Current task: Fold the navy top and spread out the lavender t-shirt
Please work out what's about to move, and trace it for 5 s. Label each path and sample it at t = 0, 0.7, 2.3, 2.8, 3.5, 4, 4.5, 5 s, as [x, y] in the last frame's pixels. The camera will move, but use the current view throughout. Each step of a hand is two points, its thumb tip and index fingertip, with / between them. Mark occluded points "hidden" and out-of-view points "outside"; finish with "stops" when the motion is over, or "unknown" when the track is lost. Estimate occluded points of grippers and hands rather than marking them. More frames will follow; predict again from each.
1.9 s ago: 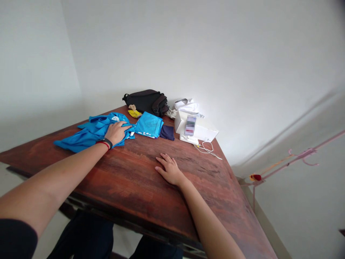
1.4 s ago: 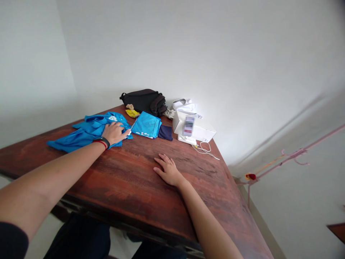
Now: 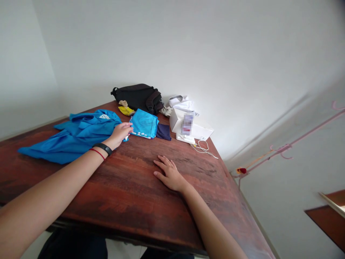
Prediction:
blue t-shirt with dark blue panel and white lettering: [144, 123] [144, 124] [155, 164] [154, 168] [155, 169] stops
left hand: [132, 127]/[133, 124] [137, 129]/[135, 125] [156, 142]/[147, 160] [161, 152]/[148, 161] [163, 153]/[150, 164] stops
right hand: [155, 173]/[154, 161] [155, 173]/[154, 161] [155, 171]/[153, 163] [165, 158]/[159, 153] [160, 163]/[157, 158] [160, 163]/[157, 159] [160, 163]/[157, 159] [160, 164]/[158, 162]

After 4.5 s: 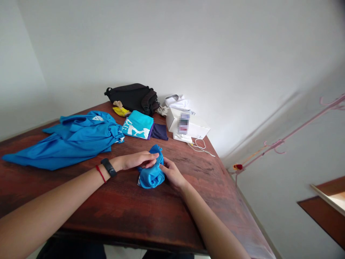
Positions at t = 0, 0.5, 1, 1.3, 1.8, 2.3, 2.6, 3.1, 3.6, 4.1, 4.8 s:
blue t-shirt with dark blue panel and white lettering: [151, 171] [151, 174] [151, 174] [151, 174] [163, 164] [162, 161] [158, 163] stops
left hand: [160, 154]/[148, 167] [161, 156]/[147, 167] [161, 158]/[147, 168] [161, 157]/[147, 168] [160, 157]/[146, 166] [162, 156]/[161, 156] [161, 161]/[164, 157] [158, 159]/[163, 157] [157, 160]/[161, 160] stops
right hand: [157, 164]/[154, 160] [157, 165]/[154, 163] [156, 166]/[154, 165] [156, 165]/[154, 166] [172, 154]/[172, 156] [170, 157]/[170, 159] [160, 164]/[160, 164] stops

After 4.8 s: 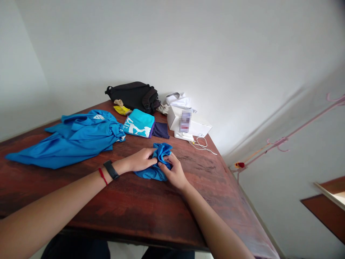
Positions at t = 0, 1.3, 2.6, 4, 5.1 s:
blue t-shirt with dark blue panel and white lettering: [158, 163] [158, 162] [158, 163] [152, 141] [154, 151]
left hand: [158, 160]/[163, 159] [159, 160]/[164, 159] [159, 159]/[162, 159] [133, 121]/[132, 127] [138, 125]/[140, 127]
right hand: [160, 164]/[161, 163] [160, 163]/[161, 163] [165, 157]/[164, 158] [183, 150]/[185, 142] [175, 152]/[174, 161]

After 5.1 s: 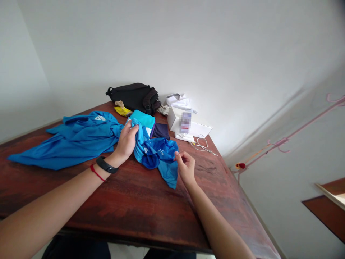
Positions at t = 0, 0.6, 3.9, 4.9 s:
blue t-shirt with dark blue panel and white lettering: [155, 152] [156, 153] [155, 163] [159, 161]
left hand: [139, 125]/[141, 128] [148, 130]/[148, 133] [152, 151]/[145, 153] unknown
right hand: [176, 152]/[175, 162] [154, 175]/[152, 160] [167, 161]/[166, 159] [196, 147]/[195, 149]

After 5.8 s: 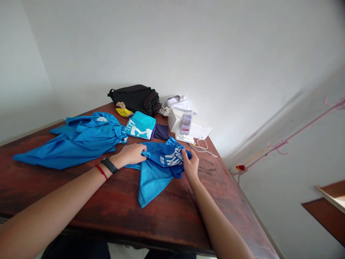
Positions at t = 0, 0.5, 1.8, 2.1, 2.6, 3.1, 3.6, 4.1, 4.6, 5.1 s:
blue t-shirt with dark blue panel and white lettering: [159, 163] [152, 151] [157, 155] [156, 159] [155, 163] [150, 162] [150, 137] [155, 153] [153, 157] [153, 154]
left hand: [145, 156]/[145, 152] [138, 130]/[139, 125] [163, 162]/[165, 139] [162, 173]/[168, 156] [157, 166]/[157, 166] [143, 156]/[162, 159] [135, 121]/[145, 115] [156, 157]/[157, 131] [151, 160]/[152, 158] [157, 148]/[161, 161]
right hand: [184, 149]/[182, 151] [175, 154]/[181, 146] [181, 155]/[180, 151] [174, 163]/[175, 156] [183, 156]/[183, 150] [183, 157]/[182, 150] [182, 156]/[184, 149] [186, 154]/[187, 149] [179, 157]/[180, 148] [180, 153]/[179, 149]

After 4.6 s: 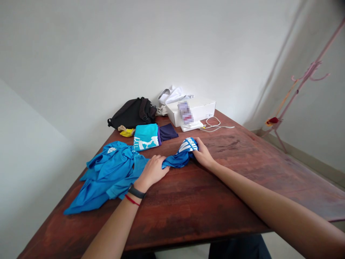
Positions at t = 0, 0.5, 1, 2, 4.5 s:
blue t-shirt with dark blue panel and white lettering: [168, 161] [164, 160] [167, 162] [155, 146] [110, 172]
left hand: [168, 165]/[168, 162] [163, 154]/[174, 164] [159, 156]/[165, 140] unknown
right hand: [192, 149]/[189, 141] [191, 145]/[189, 142] [182, 156]/[184, 149] [187, 155]/[186, 151] [178, 172]/[172, 168]

